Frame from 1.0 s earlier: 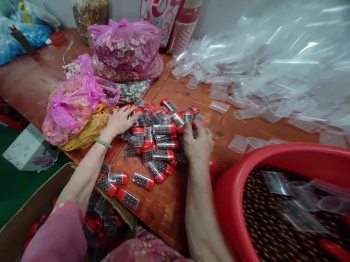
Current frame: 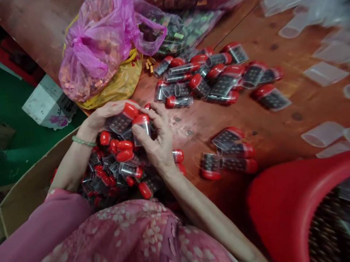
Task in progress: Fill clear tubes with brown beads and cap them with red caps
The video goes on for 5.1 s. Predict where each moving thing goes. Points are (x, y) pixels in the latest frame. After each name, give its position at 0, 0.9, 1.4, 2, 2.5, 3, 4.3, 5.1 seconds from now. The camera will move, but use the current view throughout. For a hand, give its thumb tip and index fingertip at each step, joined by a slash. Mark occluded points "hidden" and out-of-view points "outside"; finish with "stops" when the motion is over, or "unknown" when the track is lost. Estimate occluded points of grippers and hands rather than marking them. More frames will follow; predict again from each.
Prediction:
bunch of filled red-capped tubes: (126, 132) (113, 159) hidden hidden hidden hidden hidden hidden
bunch of filled red-capped tubes: hidden (149, 159) (149, 159) (149, 159) (120, 153) (105, 161) hidden hidden
bunch of filled red-capped tubes: hidden hidden hidden (168, 140) (168, 140) (168, 140) (169, 137) (96, 146)
bunch of filled red-capped tubes: (229, 154) (229, 154) (229, 154) (229, 154) (229, 154) (229, 154) (207, 143) (202, 141)
right hand: (132, 128)/(138, 112) (179, 161)/(179, 161) (173, 198)/(177, 183) (159, 180)/(170, 148) (128, 173)/(120, 152) (145, 183)/(145, 167) (182, 156)/(211, 135) (183, 150)/(191, 138)

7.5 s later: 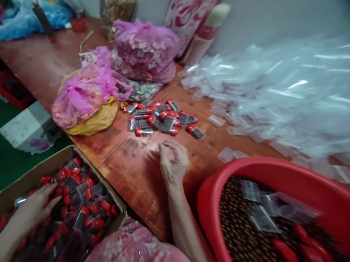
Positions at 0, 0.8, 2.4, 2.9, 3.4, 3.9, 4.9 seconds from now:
bunch of filled red-capped tubes: (156, 122) (156, 124) (83, 183) (84, 199) hidden hidden hidden
bunch of filled red-capped tubes: (168, 107) (168, 107) (168, 107) (168, 107) (168, 107) (166, 108) (152, 120)
left hand: (108, 162)/(108, 145) (160, 116)/(154, 108) (67, 167)/(75, 173) (93, 167)/(92, 152) (103, 148)/(112, 135) (140, 129)/(134, 130) (147, 128)/(142, 119)
right hand: (161, 145)/(161, 144) (160, 114)/(168, 111) (77, 233)/(75, 196) (124, 194)/(111, 183) (124, 170)/(121, 165) (178, 99)/(183, 91) (151, 114)/(155, 118)

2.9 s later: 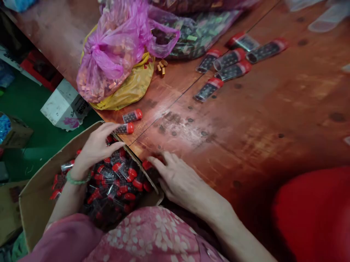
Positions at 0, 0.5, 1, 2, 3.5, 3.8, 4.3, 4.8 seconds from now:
bunch of filled red-capped tubes: (232, 63) (232, 63) (230, 58) (200, 82) hidden hidden hidden hidden
left hand: (123, 144)/(120, 127) (132, 123)/(142, 107) (186, 95)/(175, 97) (196, 93)/(189, 80) (120, 184)/(115, 167) (102, 202)/(92, 185) (83, 222)/(65, 209) (65, 188)/(60, 181)
right hand: (160, 174)/(143, 162) (161, 149)/(156, 143) (274, 30)/(292, 8) (206, 69)/(211, 76) (114, 162)/(109, 154) (100, 194)/(98, 184) (113, 187)/(111, 175) (112, 185)/(111, 176)

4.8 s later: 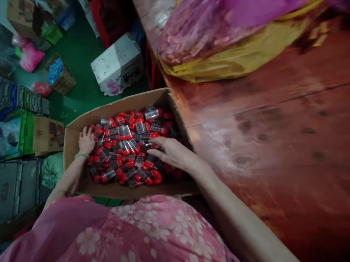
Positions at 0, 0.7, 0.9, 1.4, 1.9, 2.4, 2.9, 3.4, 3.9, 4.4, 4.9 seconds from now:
left hand: (98, 135)/(96, 128) (150, 181)/(167, 182) (155, 160)/(171, 159) unknown
right hand: (150, 150)/(149, 143) (208, 141)/(198, 140) (206, 174)/(195, 171) unknown

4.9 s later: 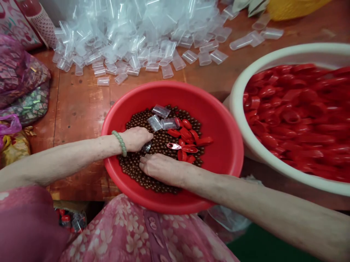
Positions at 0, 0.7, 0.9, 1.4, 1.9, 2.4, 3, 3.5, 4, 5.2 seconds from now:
clear plastic tube: (146, 147) (149, 131) (148, 129) (137, 129) (132, 135) (123, 121) (135, 133) (141, 138) (137, 135) (134, 139)
handful of brown beads: hidden hidden hidden hidden (141, 167) (129, 148) (157, 109) (150, 114) hidden hidden
left hand: (141, 144)/(145, 143) (151, 151)/(154, 138) (149, 148)/(156, 131) (144, 148)/(149, 126) (136, 148)/(143, 130) (129, 129)/(133, 115) (140, 140)/(144, 135) (147, 149)/(149, 145) (150, 150)/(151, 144) (144, 155)/(150, 137)
right hand: (147, 168)/(144, 170) (153, 172)/(145, 166) (149, 170)/(142, 168) (146, 168)/(138, 166) (148, 170)/(136, 166) (120, 144)/(120, 136) (155, 93)/(150, 100) (154, 100)/(151, 101) (163, 97)/(148, 115) (164, 133)/(163, 127)

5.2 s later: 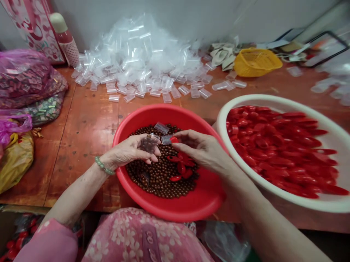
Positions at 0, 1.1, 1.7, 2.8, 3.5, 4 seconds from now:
clear plastic tube: (148, 145) (159, 156) (153, 152) (147, 159) (154, 157) (150, 155)
red cap: (175, 140) (168, 146) (157, 143) (149, 152) (159, 152) (150, 149)
left hand: (157, 159)/(161, 145) (174, 163)/(171, 159) (169, 159)/(165, 156) (161, 166)/(155, 165) (167, 165)/(164, 165) (168, 164)/(164, 163)
right hand: (172, 144)/(170, 139) (173, 150)/(166, 144) (165, 145)/(157, 142) (153, 157)/(147, 155) (163, 154)/(164, 140) (145, 162)/(144, 138)

